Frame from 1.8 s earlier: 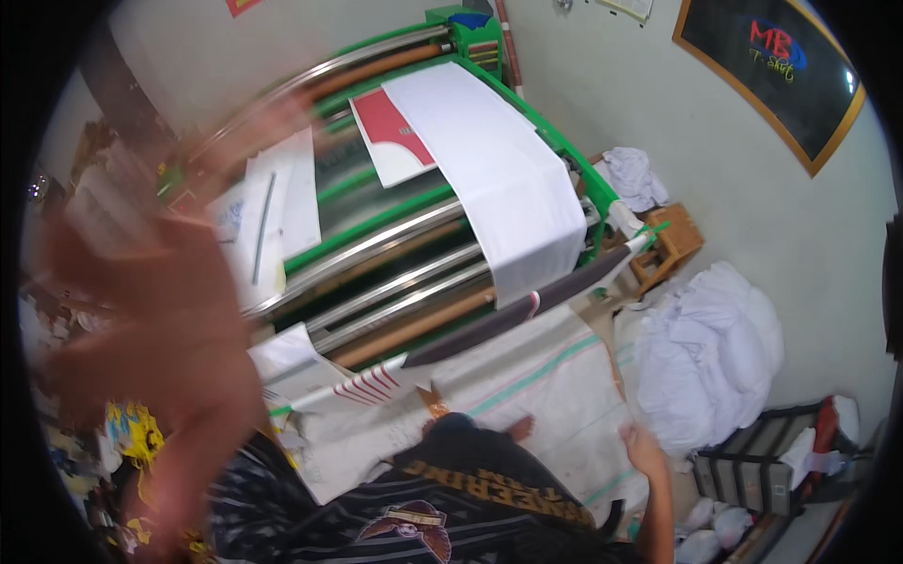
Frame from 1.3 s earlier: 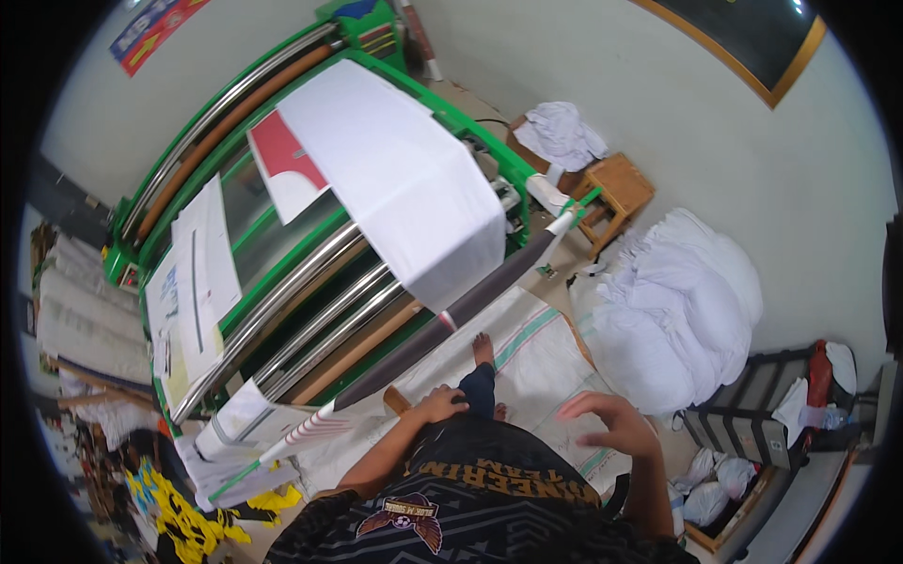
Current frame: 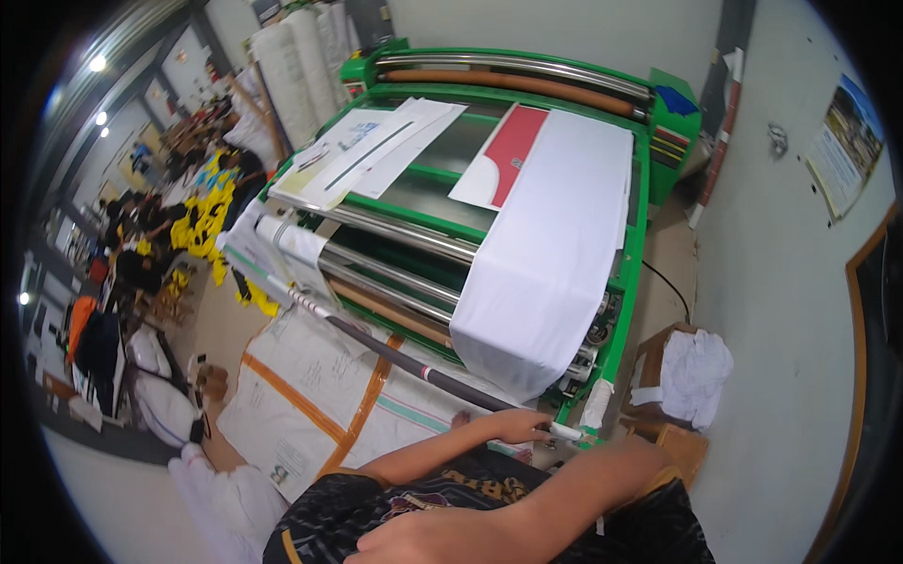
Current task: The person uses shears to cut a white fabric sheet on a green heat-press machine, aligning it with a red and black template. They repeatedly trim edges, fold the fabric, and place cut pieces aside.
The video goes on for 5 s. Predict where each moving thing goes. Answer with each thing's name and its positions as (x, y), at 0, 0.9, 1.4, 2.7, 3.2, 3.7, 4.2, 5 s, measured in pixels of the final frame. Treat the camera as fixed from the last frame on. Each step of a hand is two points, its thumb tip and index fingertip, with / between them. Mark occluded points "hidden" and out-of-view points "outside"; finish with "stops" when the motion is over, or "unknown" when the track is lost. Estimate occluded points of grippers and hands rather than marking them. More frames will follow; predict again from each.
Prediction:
left hand: (546, 441)/(549, 426) (392, 439)/(395, 430) (322, 425)/(326, 423) (221, 430)/(227, 433) (245, 427)/(250, 430) (200, 392)/(205, 393) (213, 385)/(219, 387) (201, 389)/(207, 390)
right hand: outside (320, 500)/(294, 498) (242, 398)/(227, 406) (121, 355)/(116, 361) (133, 324)/(132, 334) (199, 371)/(204, 368) (214, 383)/(219, 379) (200, 368)/(203, 366)

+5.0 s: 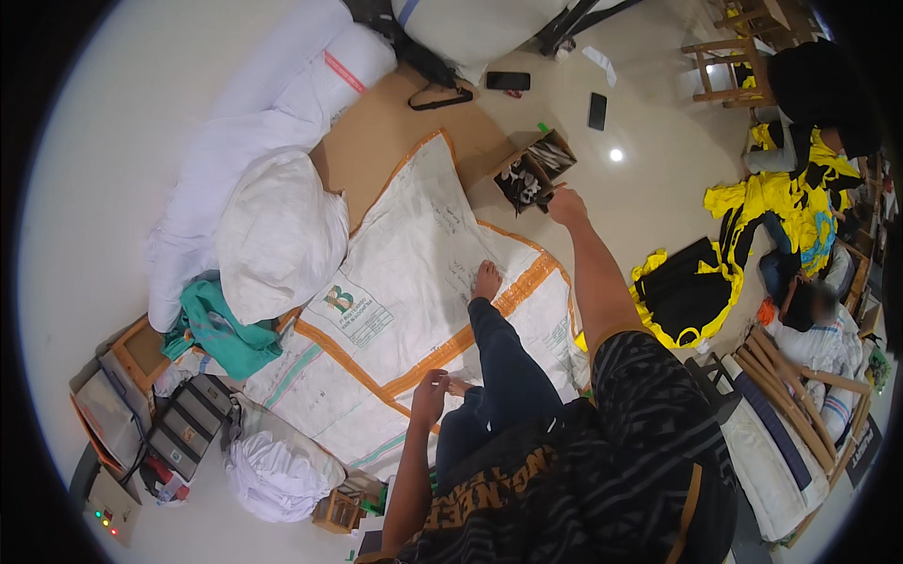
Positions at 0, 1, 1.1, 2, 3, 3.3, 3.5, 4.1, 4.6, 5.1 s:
large shears with white-wrapped handles: (545, 200) (315, 446) (307, 451) (337, 471) (327, 494) (326, 501) (324, 515) (341, 536) (336, 555) outside
left hand: (446, 377)/(445, 374) (330, 440)/(310, 412) (323, 446)/(312, 421) (327, 469)/(335, 461) (321, 496)/(329, 488) (320, 503)/(326, 494) (319, 516)/(322, 509) (337, 539)/(338, 531) (332, 557)/(333, 551) outside
right hand: (553, 201)/(557, 200) (308, 467)/(322, 454) (301, 473)/(312, 461) outside outside outside outside outside outside outside

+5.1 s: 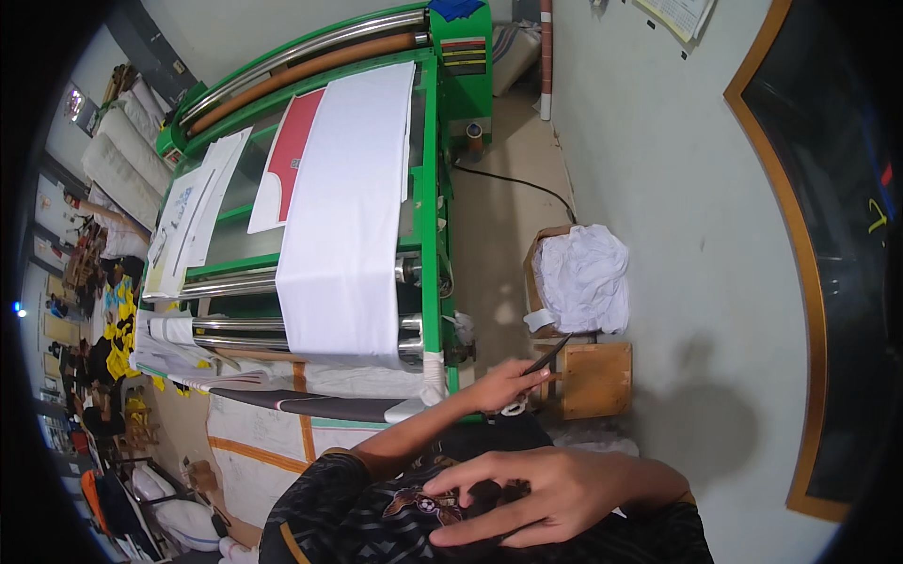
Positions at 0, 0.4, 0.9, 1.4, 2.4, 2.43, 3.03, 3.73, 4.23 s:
large shears with white-wrapped handles: (532, 369) (545, 332) (530, 300) (473, 240) (421, 120) (419, 119) (366, 116) (371, 111) (378, 132)
left hand: (545, 372)/(533, 390) (559, 331)/(550, 349) (541, 293)/(541, 315) (470, 211)/(480, 232) (390, 199)/(368, 199) (391, 200)/(369, 200) (388, 198)/(368, 200) (381, 233)/(358, 239) (380, 310)/(390, 338)
right hand: (504, 534)/(441, 527) (636, 438)/(609, 424) (667, 358)/(633, 345) (520, 270)/(500, 266) (429, 134)/(435, 137) (426, 131)/(433, 134) (384, 122)/(376, 106) (387, 120)/(380, 104) (395, 142)/(386, 122)

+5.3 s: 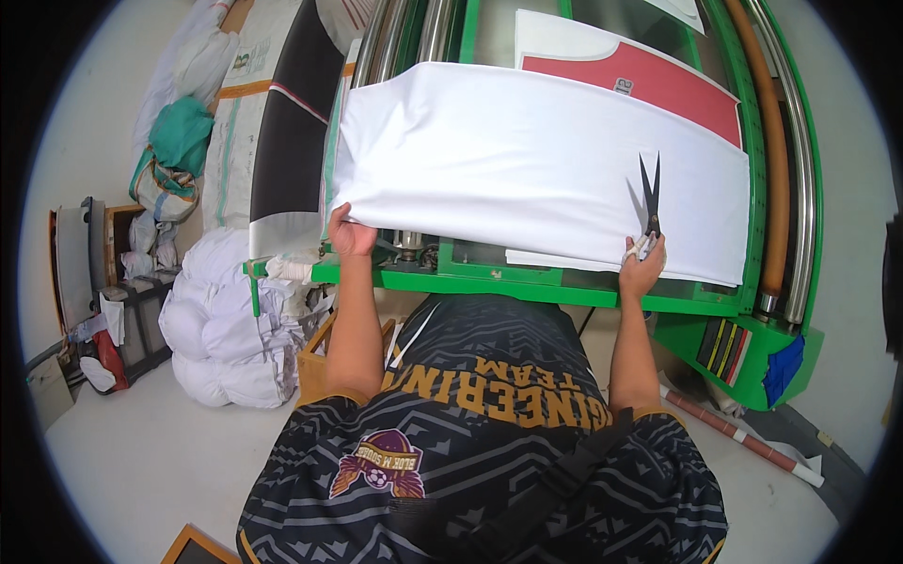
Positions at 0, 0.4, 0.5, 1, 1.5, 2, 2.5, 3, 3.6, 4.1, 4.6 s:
large shears with white-wrapped handles: (652, 220) (652, 224) (651, 225) (650, 228) (651, 230) (673, 198) (718, 192) (698, 224) (655, 261) (659, 280) (661, 283)
white fabric sheet: (543, 169) (541, 174) (540, 174) (543, 179) (539, 172) (571, 183) (587, 182) (624, 178) (643, 185) stops
left hand: (347, 207)/(353, 185) (350, 235)/(338, 228) (348, 209)/(333, 198) (406, 93)/(395, 95) (457, 102)/(453, 77) (503, 180)/(507, 147) (495, 199)/(495, 166) (486, 200)/(484, 165) stops
right hand: (629, 237)/(662, 234) (629, 241)/(662, 235) (630, 242)/(662, 237) (628, 250)/(661, 242) (628, 249)/(661, 242) (648, 218)/(672, 218) (694, 199)/(710, 204) (678, 250)/(696, 239) (663, 296)/(663, 274) (674, 302)/(670, 288) (696, 234)/(702, 230)

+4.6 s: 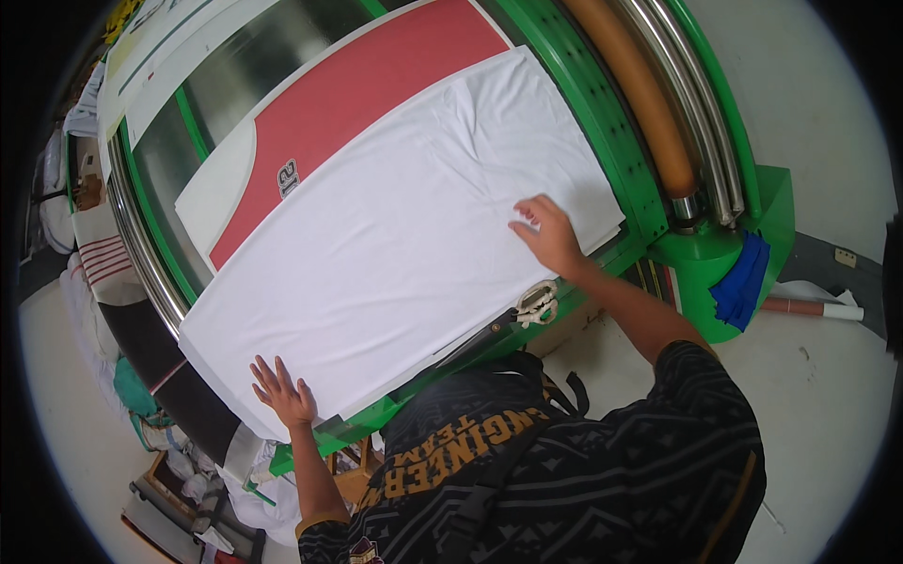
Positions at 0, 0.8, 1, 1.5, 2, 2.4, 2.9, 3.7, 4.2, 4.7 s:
large shears with white-wrapped handles: (497, 326) (497, 326) (497, 326) (497, 326) (497, 326) (497, 326) (497, 326) (497, 326) (499, 323) (490, 365)
white fabric sheet: (406, 243) (406, 243) (406, 243) (405, 239) (414, 234) (410, 235) (406, 236) (379, 214) stops
left hand: (299, 378)/(275, 355) (300, 376)/(276, 354) (299, 375)/(275, 353) (281, 340)/(251, 328) (269, 231)/(260, 224) (267, 220)/(260, 221) (272, 215)/(264, 207) (385, 261)/(366, 227) (310, 379)/(280, 372) (325, 413)/(307, 400)
right hand: (515, 227)/(520, 216) (600, 294)/(602, 291) (563, 167)/(563, 165) (527, 70)/(529, 62) (531, 54)/(534, 52) (531, 52)/(534, 44) (508, 98)/(516, 70) (538, 227)/(553, 196) (542, 307)/(530, 293) (534, 390)/(517, 357)

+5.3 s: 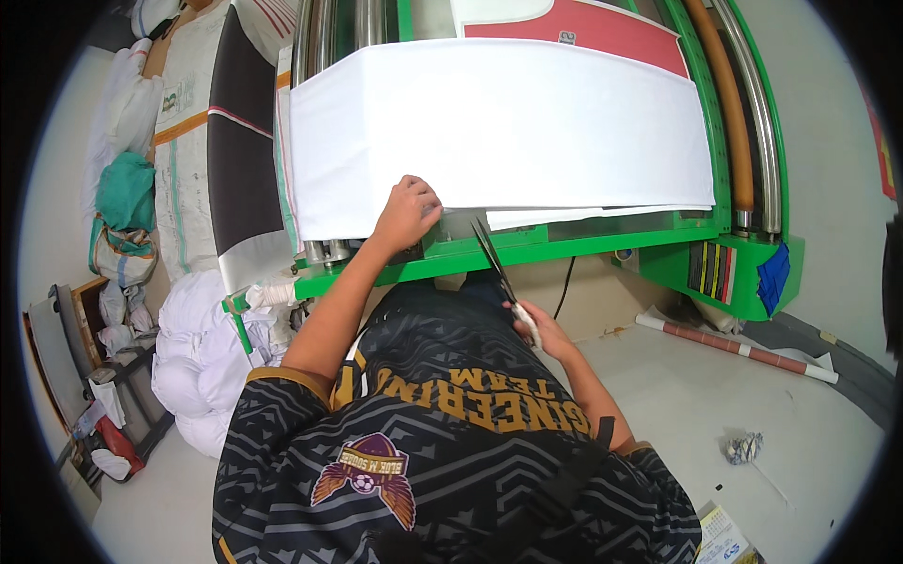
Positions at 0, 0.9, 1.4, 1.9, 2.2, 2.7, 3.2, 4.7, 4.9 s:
large shears with white-wrapped handles: (502, 279) (475, 253) (473, 235) (471, 221) (465, 206) (466, 202) (464, 177) (453, 111) (449, 114)
left hand: (438, 212)/(435, 208) (449, 227)/(447, 216) (450, 226)/(448, 217) (449, 224)/(447, 215) (449, 227)/(447, 217) (442, 194)/(434, 171) (418, 182)/(411, 148) unknown
right hand: (511, 325)/(507, 309) (467, 286)/(477, 289) (464, 263)/(474, 268) (467, 244)/(475, 256) (461, 227)/(471, 235) (475, 220)/(481, 232) (468, 201)/(475, 214) (465, 134)/(471, 154) (459, 134)/(468, 153)

